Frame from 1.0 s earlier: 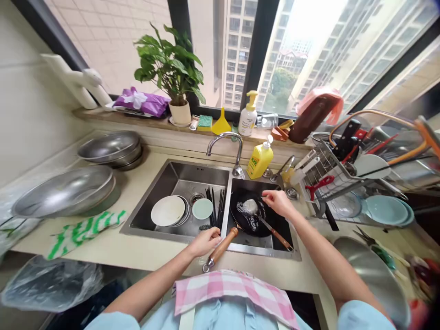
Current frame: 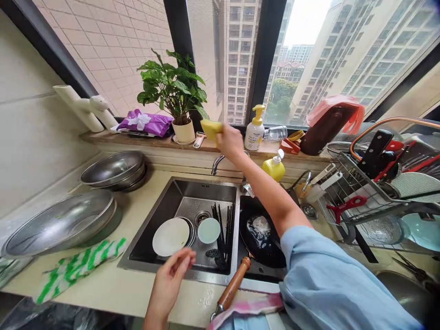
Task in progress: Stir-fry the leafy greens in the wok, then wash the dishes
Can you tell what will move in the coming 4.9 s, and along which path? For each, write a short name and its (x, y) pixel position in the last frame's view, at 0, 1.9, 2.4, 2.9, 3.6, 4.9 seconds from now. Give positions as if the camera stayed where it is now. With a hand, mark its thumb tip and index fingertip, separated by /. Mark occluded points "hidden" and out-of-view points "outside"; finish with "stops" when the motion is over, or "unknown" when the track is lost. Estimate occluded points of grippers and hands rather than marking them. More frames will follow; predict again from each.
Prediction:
yellow and green sponge: (212, 130) (276, 172) (271, 207) (258, 227) (258, 227) (266, 227)
small pale blue bowl: (209, 230) (209, 230) (209, 230) (209, 230) (207, 232) (248, 225)
left hand: (190, 252)/(191, 247) (290, 154)/(283, 162) (278, 174)/(273, 181) (220, 223)/(218, 226) (212, 239)/(206, 235) (246, 231)/(244, 219)
right hand: (225, 140)/(222, 138) (280, 167)/(280, 165) (272, 205)/(271, 201) (260, 237)/(255, 227) (261, 232)/(254, 230) (268, 232)/(265, 225)

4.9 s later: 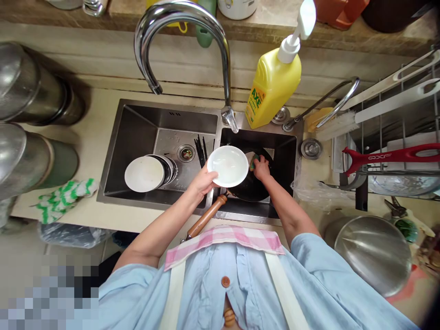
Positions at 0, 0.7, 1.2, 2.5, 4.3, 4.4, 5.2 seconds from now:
yellow and green sponge: (254, 162) (248, 167) hidden hidden (243, 163) (239, 171) (248, 163)
small pale blue bowl: (228, 166) (242, 159) (244, 162) (245, 158) (247, 160) (246, 162) (243, 151)
left hand: (221, 175)/(222, 161) (232, 168)/(236, 153) (243, 161)/(233, 150) (242, 155)/(234, 146) (239, 158)/(240, 148) (237, 157)/(240, 148) (241, 153)/(239, 152)

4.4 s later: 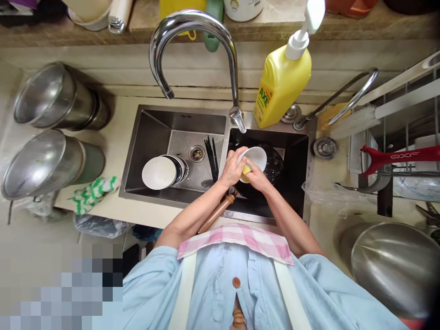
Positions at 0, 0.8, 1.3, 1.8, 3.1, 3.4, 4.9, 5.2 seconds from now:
yellow and green sponge: (247, 171) (257, 163) (261, 160) (268, 158) (264, 159) (261, 174) (264, 187) (260, 180)
small pale blue bowl: (254, 161) (251, 151) (237, 165) (245, 160) (252, 165) (250, 159) (175, 143) (176, 142)
left hand: (245, 157)/(248, 148) (249, 153)/(247, 152) (238, 170)/(238, 161) (252, 170)/(248, 164) (259, 166)/(253, 160) (261, 168)/(256, 166) (187, 139)/(187, 139) (223, 166)/(213, 159)
right hand: (240, 169)/(233, 162) (254, 158)/(250, 157) (256, 163)/(260, 152) (267, 160)/(270, 154) (264, 156)/(256, 159) (261, 161)/(259, 163) (263, 174)/(266, 176) (261, 168)/(263, 170)

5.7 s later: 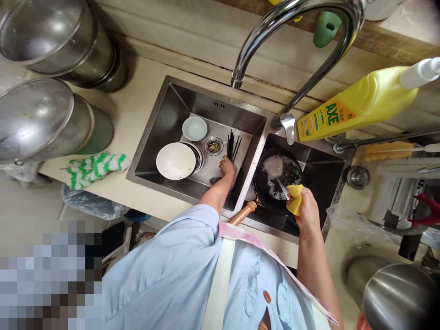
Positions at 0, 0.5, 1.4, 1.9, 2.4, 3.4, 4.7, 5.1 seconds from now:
yellow and green sponge: (295, 199) (296, 195) (298, 187) (292, 171) (295, 174) (292, 174) (323, 194) (323, 194)
bunch of black chopsticks: (232, 152) (234, 165) (282, 205) (273, 196) (254, 174) (332, 157) (301, 166) (289, 160)
left hand: (227, 163)/(225, 159) (239, 167)/(238, 169) (284, 209)/(277, 200) (257, 204)/(259, 200) (252, 170)/(249, 169) (304, 185)/(287, 183) (316, 181)/(297, 181) (318, 175)/(296, 187)

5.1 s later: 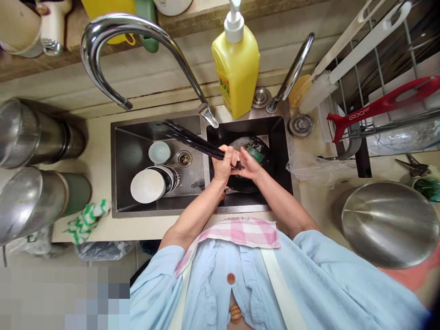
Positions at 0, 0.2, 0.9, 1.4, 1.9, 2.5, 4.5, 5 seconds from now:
yellow and green sponge: (255, 154) (246, 149) (225, 155) (251, 152) (231, 163) (252, 150) hidden hidden
bunch of black chopsticks: (199, 143) (198, 128) (206, 143) (210, 152) (216, 174) (169, 177) (195, 167) (195, 167)
right hand: (237, 146)/(227, 158) (237, 149)/(237, 148) (232, 163)/(226, 153) (252, 154)/(252, 152) (236, 164)/(231, 151) (255, 147)/(255, 142) unknown

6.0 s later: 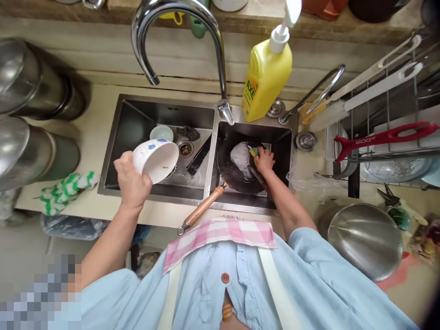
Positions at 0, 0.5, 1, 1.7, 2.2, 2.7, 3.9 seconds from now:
yellow and green sponge: (255, 152) (260, 149) (233, 149) (260, 149) (250, 149) (233, 169) hidden
white bowl with blue flower pattern: (156, 160) (225, 159) (230, 157) (237, 154) (238, 154) (237, 155) (239, 151)
left hand: (149, 177)/(138, 153) (213, 158)/(206, 149) unknown
right hand: (258, 156)/(258, 150) (261, 153)/(263, 148) (231, 156)/(230, 149) (260, 155)/(260, 148) (251, 153)/(249, 144) (235, 164)/(234, 165) (253, 153)/(252, 147)

